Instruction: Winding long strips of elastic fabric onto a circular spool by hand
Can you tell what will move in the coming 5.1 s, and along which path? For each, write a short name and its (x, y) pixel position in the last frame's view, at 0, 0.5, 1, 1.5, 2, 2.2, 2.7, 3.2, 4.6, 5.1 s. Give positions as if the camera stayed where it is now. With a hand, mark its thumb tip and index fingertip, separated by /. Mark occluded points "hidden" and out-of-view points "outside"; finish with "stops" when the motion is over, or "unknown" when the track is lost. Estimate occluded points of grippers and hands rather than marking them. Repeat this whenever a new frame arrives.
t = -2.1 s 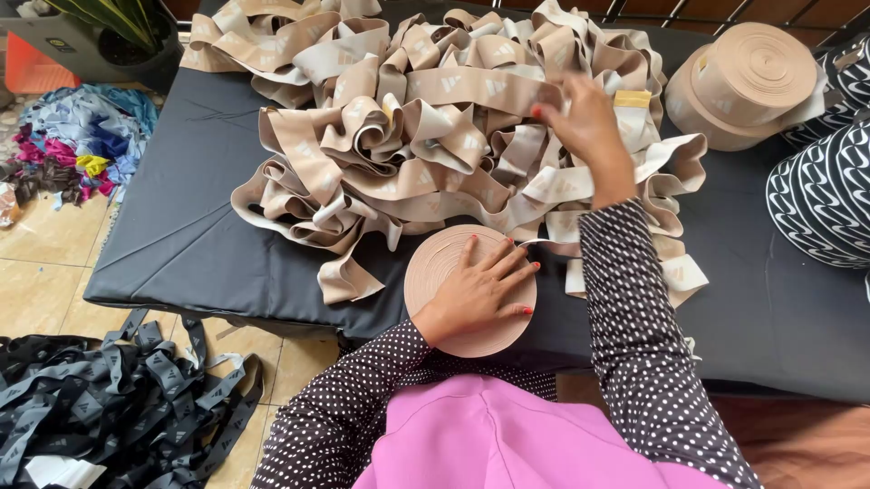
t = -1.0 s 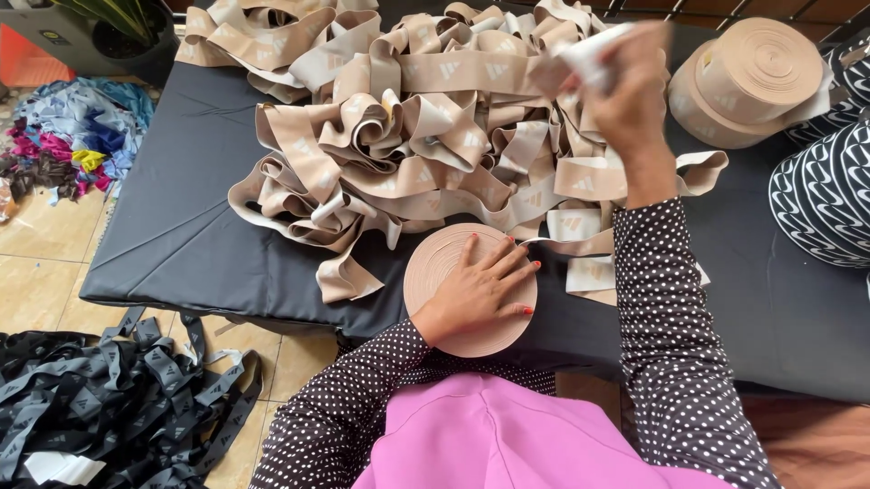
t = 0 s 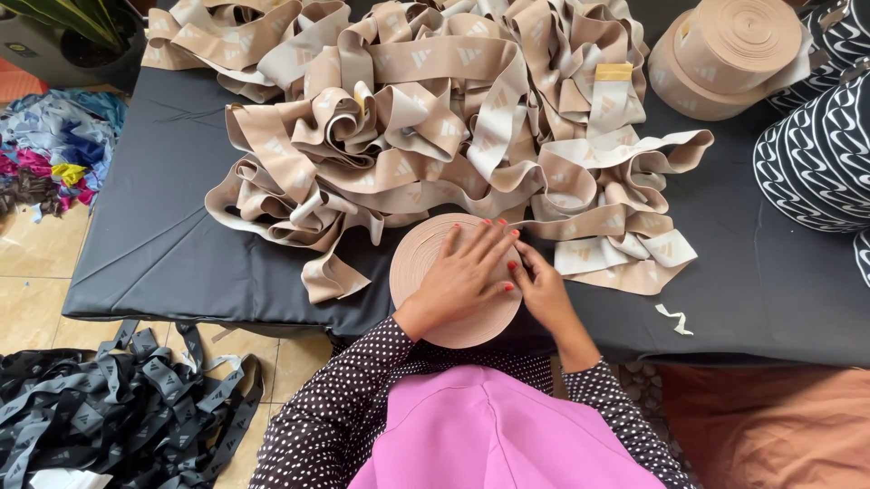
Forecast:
left hand: (514, 289)/(516, 235) (480, 284)/(462, 233) (469, 291)/(474, 240) (510, 291)/(497, 235) (515, 271)/(491, 214) (500, 267)/(474, 215) (500, 277)/(473, 221) (466, 282)/(450, 234) (463, 280)/(459, 232) (463, 273)/(444, 221)
right hand: (507, 262)/(509, 240) (521, 264)/(516, 240) (514, 263)/(510, 242) (536, 254)/(507, 239) (547, 256)/(508, 239) (547, 256)/(509, 239) (536, 253)/(506, 237) (512, 253)/(506, 242) (503, 242)/(502, 229) (504, 242)/(502, 230)

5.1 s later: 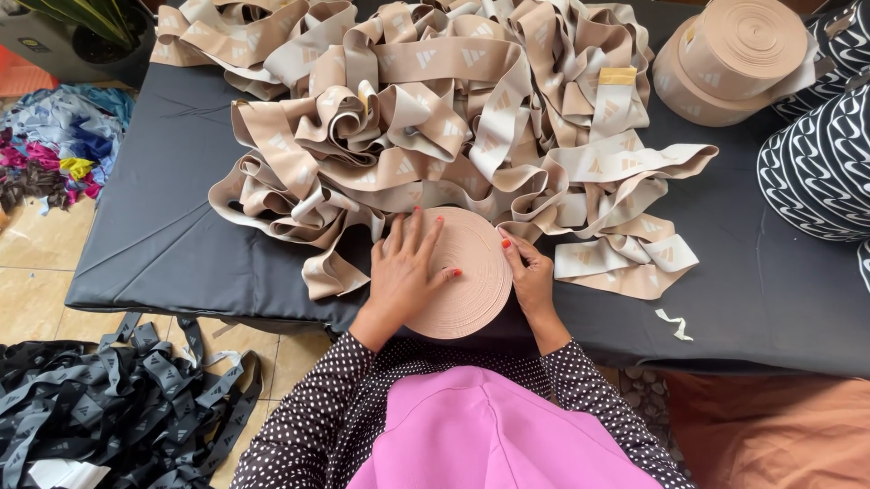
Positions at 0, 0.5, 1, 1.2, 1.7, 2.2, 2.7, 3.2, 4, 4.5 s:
loose beige elastic strip: (564, 213) (562, 206) (565, 209) (567, 208) (562, 206) (563, 205) (564, 206) (563, 206) (579, 208) (604, 194)
left hand: (460, 271)/(442, 219) (458, 282)/(453, 230) (459, 272)/(451, 220) (456, 269)/(429, 215) (454, 280)/(454, 225) (450, 272)/(419, 222) (449, 283)/(435, 233) (464, 282)/(479, 242) (511, 303)/(509, 270) (509, 299)/(509, 269)
right hand: (501, 241)/(500, 229) (507, 240)/(501, 232) (504, 241)/(501, 235) (506, 241)/(502, 235) (507, 240)/(502, 233) (506, 241)/(502, 233) (505, 241)/(502, 232) (508, 244)/(505, 242) (540, 234)/(560, 175) (573, 200)/(574, 203)

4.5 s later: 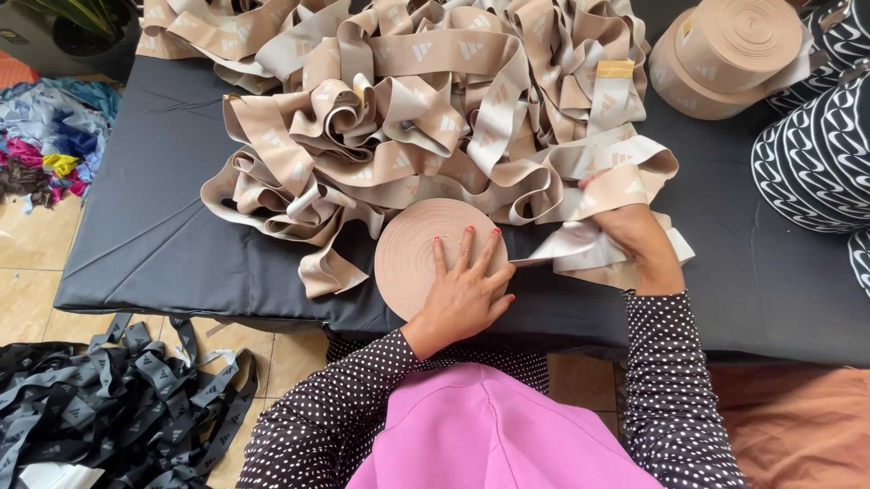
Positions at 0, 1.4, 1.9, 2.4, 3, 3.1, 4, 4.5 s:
loose beige elastic strip: (605, 194) (672, 221) (635, 174) (591, 144) (585, 149) (585, 149) (621, 73) (593, 204)
right hand: (575, 201)/(575, 204) (702, 177)/(709, 191) (664, 180)/(684, 186) (656, 126)/(647, 129) (628, 123)/(643, 85) (587, 125)/(600, 99) (738, 19)/(730, 33) (577, 209)/(572, 217)

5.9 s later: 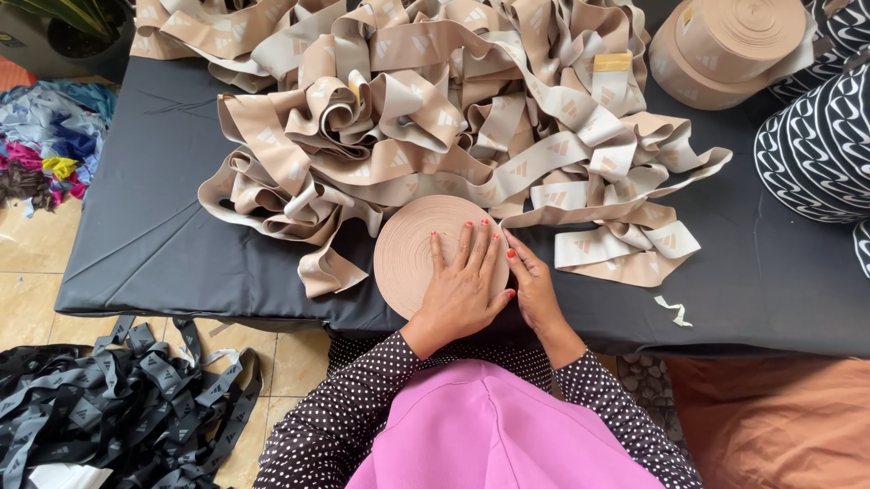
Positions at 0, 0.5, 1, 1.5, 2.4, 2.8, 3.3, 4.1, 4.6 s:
loose beige elastic strip: (585, 213) (585, 202) (579, 202) (575, 203) (572, 205) stops
left hand: (514, 293)/(498, 237) (495, 270)/(473, 222) (483, 283)/(458, 227) (469, 305)/(474, 242) (471, 297)/(466, 231) (461, 304)/(470, 237) (495, 305)/(471, 245) (472, 333)/(478, 261) (482, 298)/(475, 243)
right hand: (508, 251)/(504, 231) (506, 243)/(498, 222) (504, 240)/(496, 221) (497, 227)/(491, 220) (501, 229)/(490, 221) (497, 227)/(491, 225) (494, 227)/(489, 219) (501, 230)/(494, 214) (513, 224)/(495, 216)

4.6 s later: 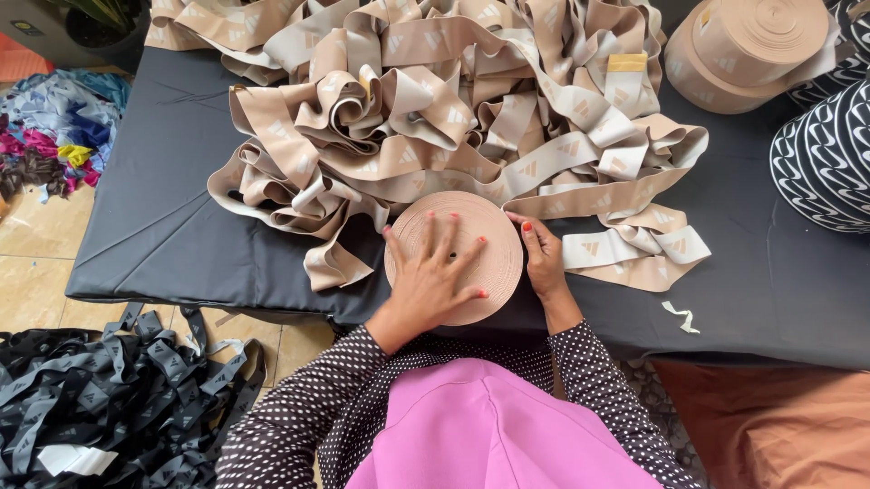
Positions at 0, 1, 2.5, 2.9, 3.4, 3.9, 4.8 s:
left hand: (490, 296)/(486, 240) (477, 306)/(491, 249) (498, 291)/(483, 226) (483, 310)/(489, 241) (483, 278)/(466, 226) (473, 290)/(472, 231) (467, 281)/(453, 224)

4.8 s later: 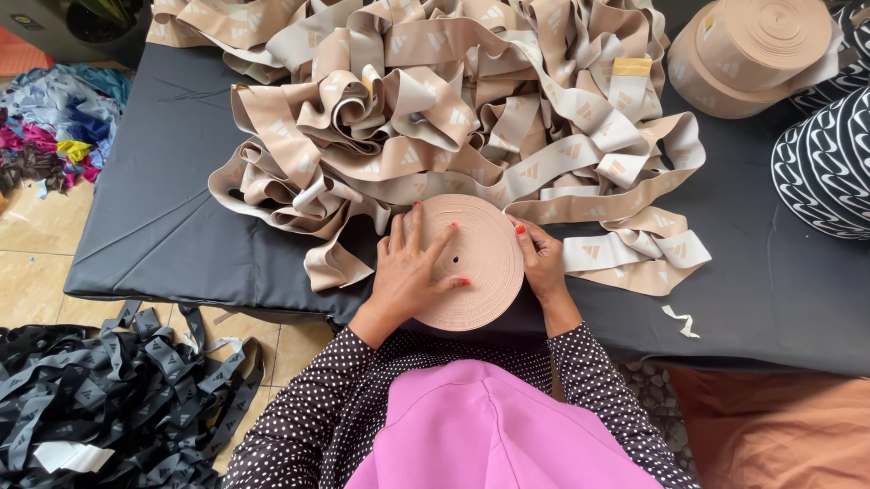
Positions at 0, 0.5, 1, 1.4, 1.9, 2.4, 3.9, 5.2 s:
left hand: (467, 284)/(453, 228) (461, 287)/(464, 227) (464, 278)/(454, 228) (473, 295)/(460, 236) (462, 301)/(461, 241) (455, 300)/(466, 243) (493, 290)/(475, 231) (484, 298)/(487, 234)

